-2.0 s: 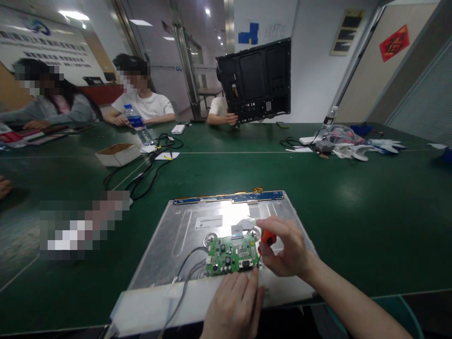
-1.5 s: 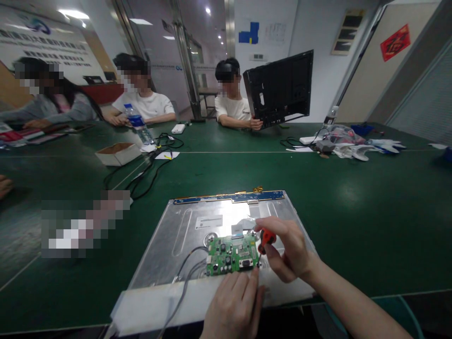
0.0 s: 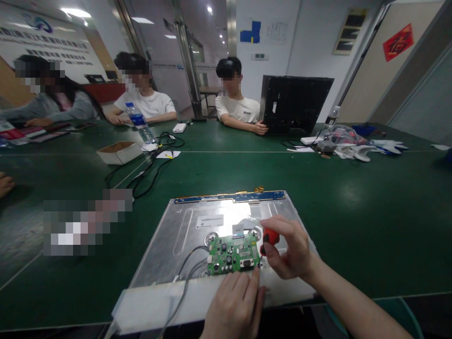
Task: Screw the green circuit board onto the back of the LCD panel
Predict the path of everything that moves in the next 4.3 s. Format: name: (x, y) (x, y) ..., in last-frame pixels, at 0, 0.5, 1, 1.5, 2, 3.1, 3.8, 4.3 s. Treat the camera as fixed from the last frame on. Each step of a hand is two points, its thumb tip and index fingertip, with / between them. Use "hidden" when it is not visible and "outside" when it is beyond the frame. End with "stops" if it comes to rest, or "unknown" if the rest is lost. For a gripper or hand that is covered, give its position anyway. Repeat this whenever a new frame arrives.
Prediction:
right hand: (270, 245)/(261, 226) (272, 251)/(260, 230) (267, 261)/(260, 232) (262, 251)/(260, 233) (262, 247)/(260, 232) (258, 252)/(259, 234) (259, 249)/(259, 230) (270, 244)/(261, 225)

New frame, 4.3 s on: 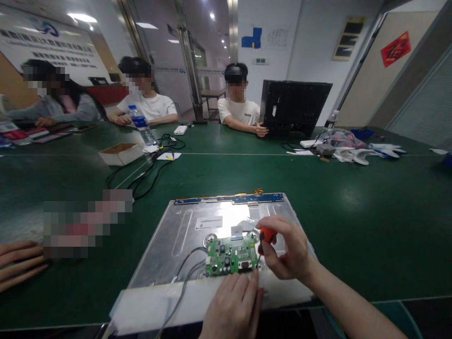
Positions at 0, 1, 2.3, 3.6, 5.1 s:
right hand: (268, 245)/(259, 226) (260, 246)/(262, 232) (260, 242)/(258, 227) (259, 253)/(261, 236) (253, 249)/(259, 232)

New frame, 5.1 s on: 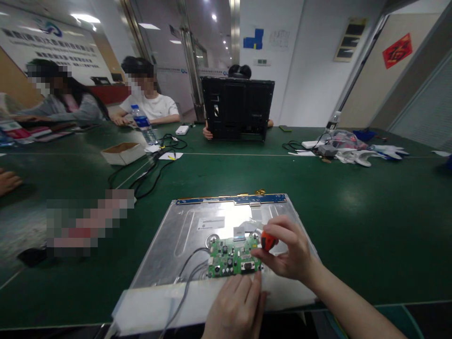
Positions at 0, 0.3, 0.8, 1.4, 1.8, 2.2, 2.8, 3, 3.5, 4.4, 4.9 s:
orange-handled screwdriver: (268, 243) (267, 240) (273, 246) (268, 244) (267, 237) (270, 242) (270, 245) (269, 245) (265, 255) (270, 250) (270, 249)
left hand: (262, 293)/(264, 278) (261, 292)/(263, 278) (261, 293)/(264, 279) (262, 292)/(264, 278) (261, 293)/(265, 279) (261, 293)/(264, 277) (261, 293)/(263, 278) (261, 293)/(264, 278) (260, 293)/(262, 292) (261, 293)/(263, 283) (262, 293)/(264, 283)
right hand: (257, 250)/(263, 233) (269, 245)/(262, 228) (269, 254)/(269, 232) (269, 250)/(262, 243) (248, 243)/(269, 240) (253, 260)/(268, 247) (260, 252)/(263, 244) (268, 249)/(261, 244) (257, 266)/(258, 255) (259, 272)/(263, 245) (261, 270)/(263, 245)

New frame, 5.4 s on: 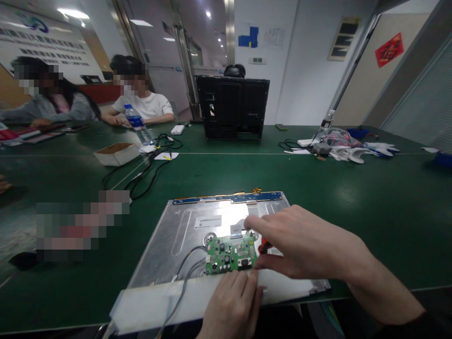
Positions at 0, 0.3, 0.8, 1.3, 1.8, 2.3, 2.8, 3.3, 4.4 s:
left hand: (258, 287)/(260, 276) (258, 287)/(261, 273) (258, 289)/(260, 274) (258, 288)/(260, 274) (258, 287)/(259, 284) (258, 288)/(260, 276) (258, 288)/(261, 274) (258, 290)/(262, 279) (255, 258)/(261, 261)
right hand: (258, 258)/(255, 238) (255, 238)/(258, 232) (260, 243)/(259, 240) (265, 247)/(260, 239) (261, 254)/(258, 245) (256, 245)/(253, 240) (261, 242)/(256, 240) (261, 250)/(259, 244) (257, 252)/(261, 245)

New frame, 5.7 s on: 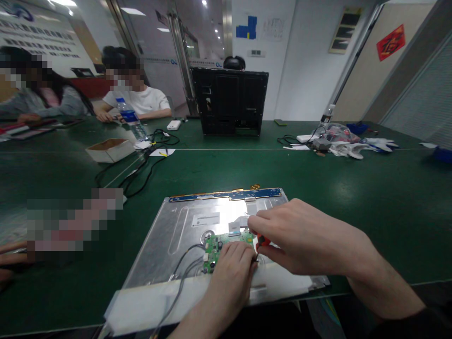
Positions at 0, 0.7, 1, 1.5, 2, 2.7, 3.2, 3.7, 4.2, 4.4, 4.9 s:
orange-handled screwdriver: (262, 241) (261, 244) (261, 245) (261, 245) (261, 242) (259, 248) (261, 242) (269, 238) (276, 229) (269, 237) (264, 243)
right hand: (265, 242)/(265, 242) (266, 245)/(263, 243) (269, 246)/(264, 247) (268, 245)/(263, 244) (265, 243)/(262, 241) (274, 242)/(262, 248) (265, 243)/(264, 242) (276, 236)/(277, 238) (280, 231)/(282, 230) (273, 238)/(276, 239) (268, 245)/(269, 243)

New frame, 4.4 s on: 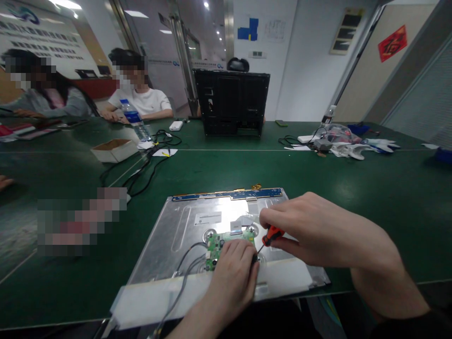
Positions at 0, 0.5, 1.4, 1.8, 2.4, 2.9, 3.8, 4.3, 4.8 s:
orange-handled screwdriver: (270, 235) (266, 241) (266, 242) (265, 242) (265, 242) (265, 242) (264, 243) (265, 242) (267, 238)
right hand: (274, 236)/(278, 237) (270, 243)/(271, 241) (270, 242)/(272, 243) (269, 244)/(271, 242) (264, 244)/(265, 242) (267, 244)/(267, 244) (263, 248)/(265, 243) (264, 246)/(265, 242) (268, 242)/(272, 240)

